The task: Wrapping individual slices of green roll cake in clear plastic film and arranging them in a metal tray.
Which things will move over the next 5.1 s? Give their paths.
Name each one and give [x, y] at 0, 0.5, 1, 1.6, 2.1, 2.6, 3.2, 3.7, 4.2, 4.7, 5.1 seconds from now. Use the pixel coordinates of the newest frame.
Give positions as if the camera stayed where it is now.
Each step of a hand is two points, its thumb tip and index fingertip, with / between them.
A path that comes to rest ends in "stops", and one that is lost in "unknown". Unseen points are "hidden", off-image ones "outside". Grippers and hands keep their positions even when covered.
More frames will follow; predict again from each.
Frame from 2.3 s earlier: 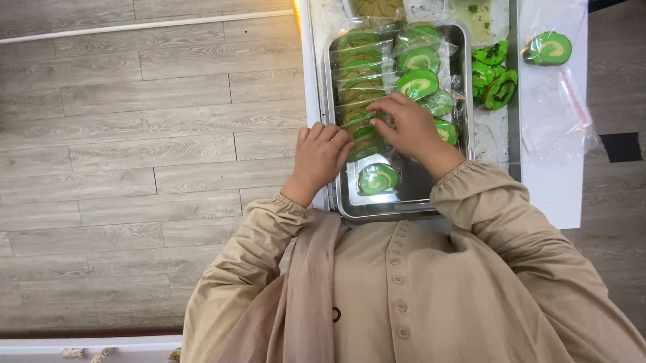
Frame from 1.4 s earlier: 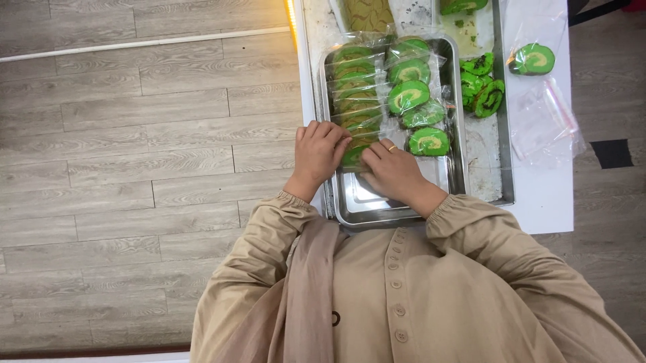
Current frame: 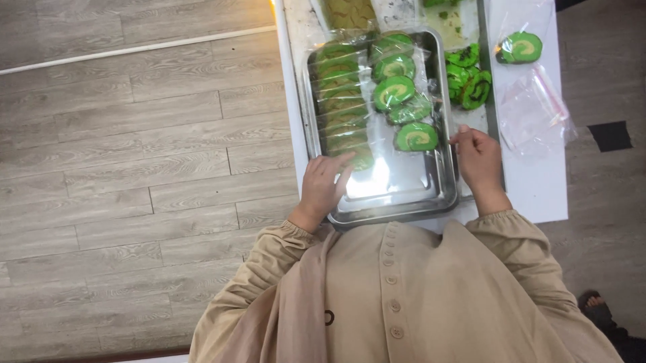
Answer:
wrapped green roll cake slice: [416, 138] [428, 146] [435, 153] [505, 197] [594, 236] [604, 255] outside [615, 262] [602, 278] [554, 239] [570, 209]
left hand: [354, 169]/[353, 154] [412, 162]/[403, 143] [415, 138]/[405, 137] [453, 177]/[452, 173] [487, 201]/[490, 184] [541, 209]/[540, 201] [573, 230]/[566, 224] [541, 236]/[527, 225] [564, 225]/[549, 228] [476, 206]/[474, 199] [488, 198]/[483, 180]
right hand: [462, 128]/[449, 142] [436, 130]/[439, 124] [475, 150]/[470, 147] [488, 157]/[473, 143] [576, 165]/[555, 170] [615, 220]/[628, 183] [588, 246]/[600, 248] outside [584, 236]/[578, 240] outside [590, 165]/[573, 164]

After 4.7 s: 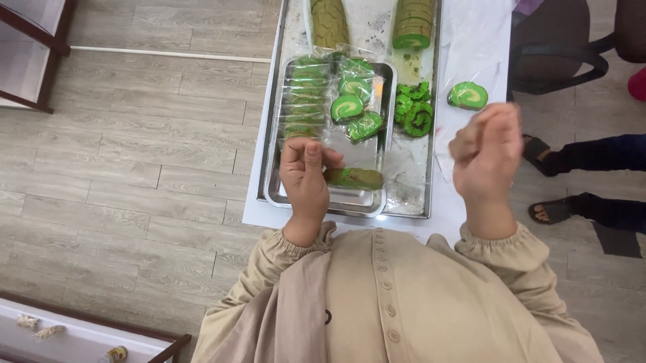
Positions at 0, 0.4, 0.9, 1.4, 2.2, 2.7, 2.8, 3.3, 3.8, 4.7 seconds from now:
wrapped green roll cake slice: [353, 178] [377, 163] [387, 173] [375, 177] [291, 160] [296, 160] stops
wrapped green roll cake slice: [364, 126] [364, 126] [364, 126] [364, 126] [364, 126] [359, 129] [357, 131] [374, 161] [311, 187] [290, 176]
wrapped green roll cake slice: [346, 109] [346, 109] [346, 109] [346, 109] [346, 109] [346, 109] [346, 109] [346, 109] [346, 109] [360, 120]
left hand: [308, 144]/[318, 147] [332, 152]/[337, 141] [340, 165]/[316, 143] [340, 176]/[340, 163] [272, 157]/[270, 159] [301, 146]/[300, 137] [322, 153]/[320, 141] [360, 143]/[372, 134] [314, 185]/[314, 176] [301, 151]/[288, 133]
right hand: [507, 114]/[484, 122] [405, 136]/[398, 136] [428, 139]/[457, 127] [414, 163]/[414, 152] [316, 156]/[316, 155] [369, 114]/[377, 97] [369, 118]/[378, 103] [396, 148]/[402, 115] [343, 187]/[341, 180] [369, 118]/[365, 115]

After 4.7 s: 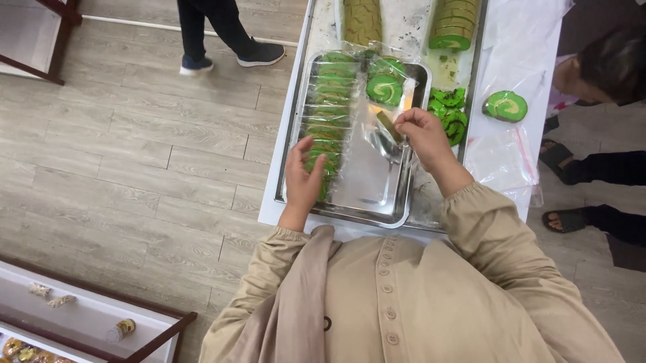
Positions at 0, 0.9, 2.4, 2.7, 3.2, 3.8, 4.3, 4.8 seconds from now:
wrapped green roll cake slice: [389, 127] [413, 192] [352, 192] [344, 197] [340, 197] [336, 201] [329, 207] [327, 218]
left hand: [323, 155]/[311, 136] [418, 179]/[422, 170] [326, 176]/[328, 176] [319, 181]/[320, 181] [316, 181]/[318, 182] [312, 188]/[312, 187] [303, 196]/[304, 197] [302, 208]/[303, 207]
right hand: [398, 125]/[395, 122] [423, 182]/[417, 180] [473, 161]/[449, 159] [430, 179]/[440, 156] [464, 150]/[453, 148] [414, 233]/[413, 224] [410, 226]/[413, 224] [411, 249]/[410, 234]

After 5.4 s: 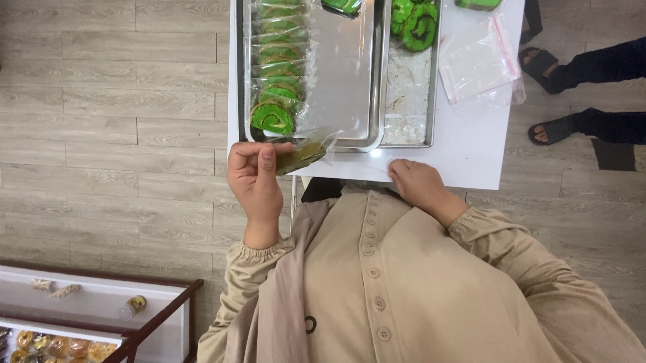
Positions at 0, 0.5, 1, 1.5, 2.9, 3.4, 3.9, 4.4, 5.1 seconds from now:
wrapped green roll cake slice: [300, 156] [290, 163] [325, 130] [323, 128] [297, 153] [276, 141] [276, 129] [289, 123] [282, 113]
wrapped green roll cake slice: [342, 4] [342, 4] [342, 4] [342, 4] [342, 4] [342, 4] [342, 4] [342, 4] outside
left hand: [269, 146]/[270, 147] [252, 148]/[257, 150] [265, 120]/[275, 122] [246, 119]/[251, 98] [275, 148]/[270, 130] [263, 134]/[259, 131] [282, 137]/[246, 118] [293, 134]/[267, 119] [269, 106]/[263, 102]
right hand: [391, 174]/[394, 172] [429, 111]/[437, 105] [343, 110]/[346, 105] [369, 59]/[369, 64] [343, 108]/[341, 91] [307, 129]/[309, 128] [300, 86]/[297, 85] [280, 93]/[280, 92] outside

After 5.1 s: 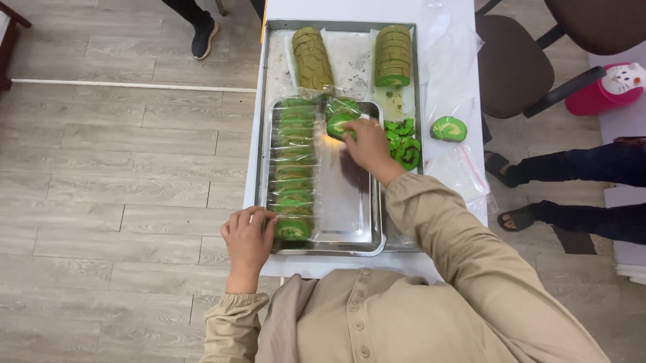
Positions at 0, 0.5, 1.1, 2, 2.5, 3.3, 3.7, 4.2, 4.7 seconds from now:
wrapped green roll cake slice: [342, 126] [355, 140] [361, 236] [291, 240] [297, 238] [297, 238] hidden hidden hidden
wrapped green roll cake slice: [343, 108] [343, 108] [343, 108] [343, 108] [339, 113] [316, 222] [294, 240] [300, 239] [301, 240]
right hand: [345, 138]/[343, 131] [355, 148]/[354, 153] [369, 231]/[360, 203] [300, 216]/[295, 208] [356, 108]/[355, 90] [331, 209]/[329, 206] [305, 220]/[301, 215] [301, 215]/[299, 206] [302, 213]/[304, 210]

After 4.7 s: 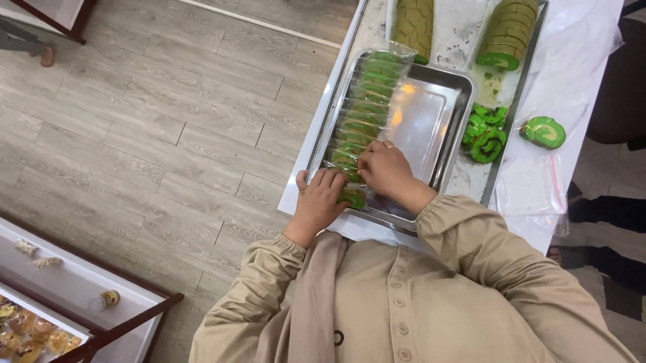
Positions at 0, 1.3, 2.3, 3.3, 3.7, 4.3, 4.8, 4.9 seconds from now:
wrapped green roll cake slice: [350, 198] [336, 197] stops
left hand: [346, 205]/[344, 181] [343, 142]/[344, 141] [352, 117]/[353, 109] [362, 109]/[362, 97] [365, 108]/[359, 105] [368, 111]/[364, 108] stops
right hand: [361, 172]/[364, 170] [367, 140]/[370, 139] [376, 117]/[377, 107] [379, 98]/[381, 87] [375, 97]/[376, 93] [378, 92]/[374, 94] [380, 82]/[383, 76] [382, 80]/[385, 75]

